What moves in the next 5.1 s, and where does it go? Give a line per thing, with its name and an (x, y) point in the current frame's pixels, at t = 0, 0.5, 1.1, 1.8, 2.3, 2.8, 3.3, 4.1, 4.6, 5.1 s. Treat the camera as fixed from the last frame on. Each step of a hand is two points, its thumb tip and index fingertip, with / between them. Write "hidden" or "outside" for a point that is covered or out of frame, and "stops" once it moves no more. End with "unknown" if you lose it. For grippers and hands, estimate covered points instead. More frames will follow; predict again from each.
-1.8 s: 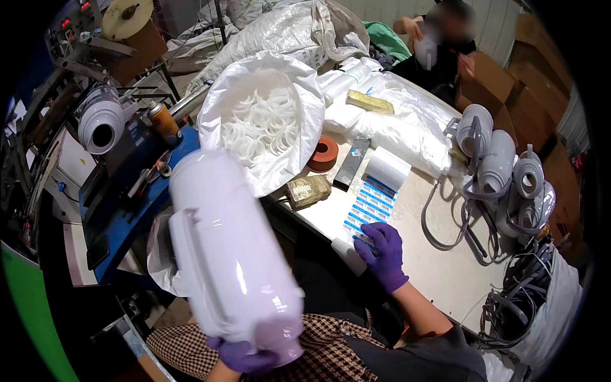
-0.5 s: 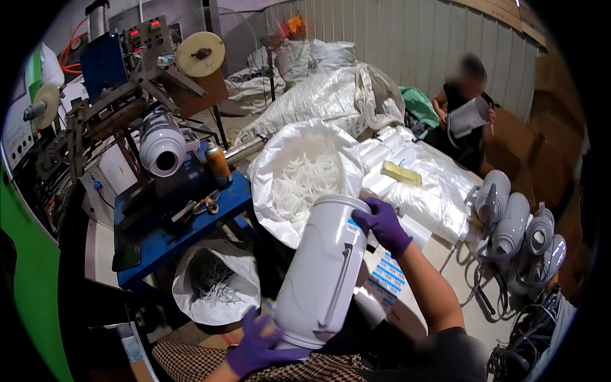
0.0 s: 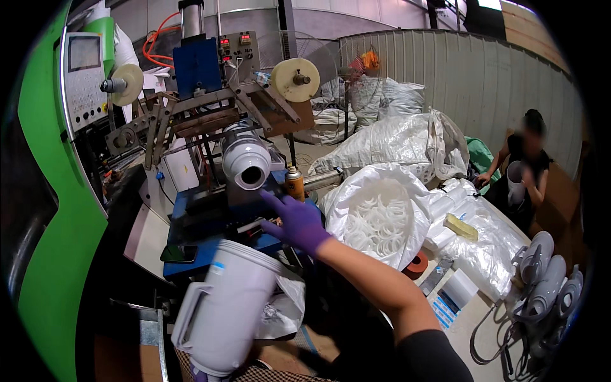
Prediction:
pale grey thermos shell: (229, 308) (194, 256) (253, 147) (329, 175) stops
pale grey thermos shell with logo: (245, 158) (309, 289) (324, 346) (304, 353) (296, 344) (309, 344) (307, 340) (269, 316) (321, 342) (312, 346)
grey U-shaped handle: (489, 339) (489, 339) (489, 339) (489, 339) (489, 339) (489, 339) (489, 339) (489, 339) (504, 273) (308, 252)
small blue and white sticker: (217, 268) (185, 206) hidden hidden hidden hidden hidden hidden hidden hidden
left hand: (211, 369)/(204, 352) (183, 321)/(163, 304) (253, 179)/(263, 159) (294, 369)/(293, 352) (295, 346)/(284, 333) (320, 334)/(309, 322) (316, 331)/(308, 320) (239, 247)/(243, 238) (303, 280)/(310, 271) (290, 276)/(309, 271)
right hand: (266, 226)/(266, 193) (349, 345)/(363, 334) (326, 379)/(340, 370) (361, 281)/(362, 264) (387, 322)/(383, 308) outside outside (501, 357)/(501, 346) (496, 295)/(497, 282) (337, 261)/(327, 256)

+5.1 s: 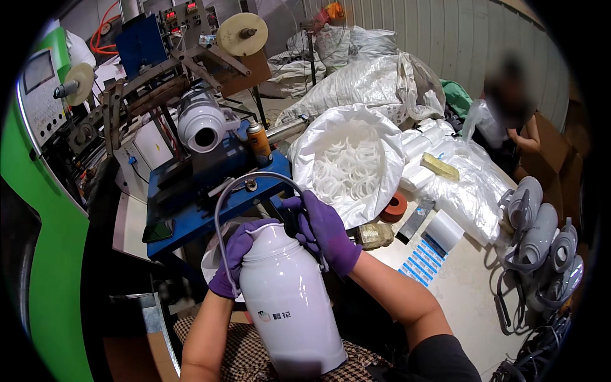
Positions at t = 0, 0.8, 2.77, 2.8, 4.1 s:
pale grey thermos shell with logo: (289, 304) (302, 301) (501, 163) (514, 172) (531, 190)
grey U-shaped handle: (265, 205) (288, 200) (509, 164) (524, 167) (521, 194)
grey U-shaped handle: (506, 304) (506, 304) (506, 304) (506, 304) (459, 281)
grey U-shaped handle: (526, 298) (526, 298) (526, 298) (526, 298) (477, 283)
left hand: (250, 233)/(271, 225) (277, 244)/(272, 218) (277, 334)/(279, 334) stops
right hand: (296, 210)/(286, 207) (321, 210)/(300, 217) (489, 206)/(482, 200) (492, 209)/(485, 203) (478, 308)/(486, 308)

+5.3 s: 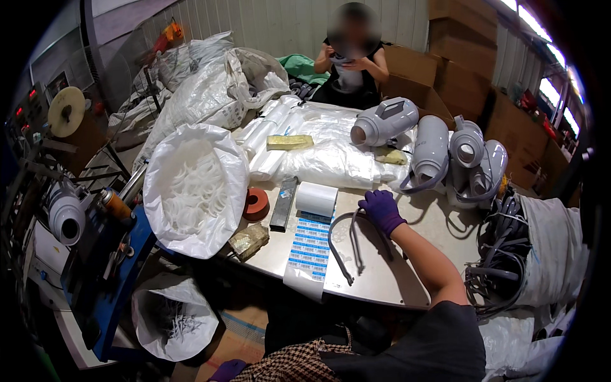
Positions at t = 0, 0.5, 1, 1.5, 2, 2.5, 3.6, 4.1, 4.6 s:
grey U-shaped handle: (344, 239) (341, 236) (359, 229) stops
grey U-shaped handle: (370, 231) (370, 226) (388, 215) stops
right hand: (367, 207)/(365, 206) (367, 221)/(365, 197) (374, 225)/(372, 209) (372, 226)/(370, 222) stops

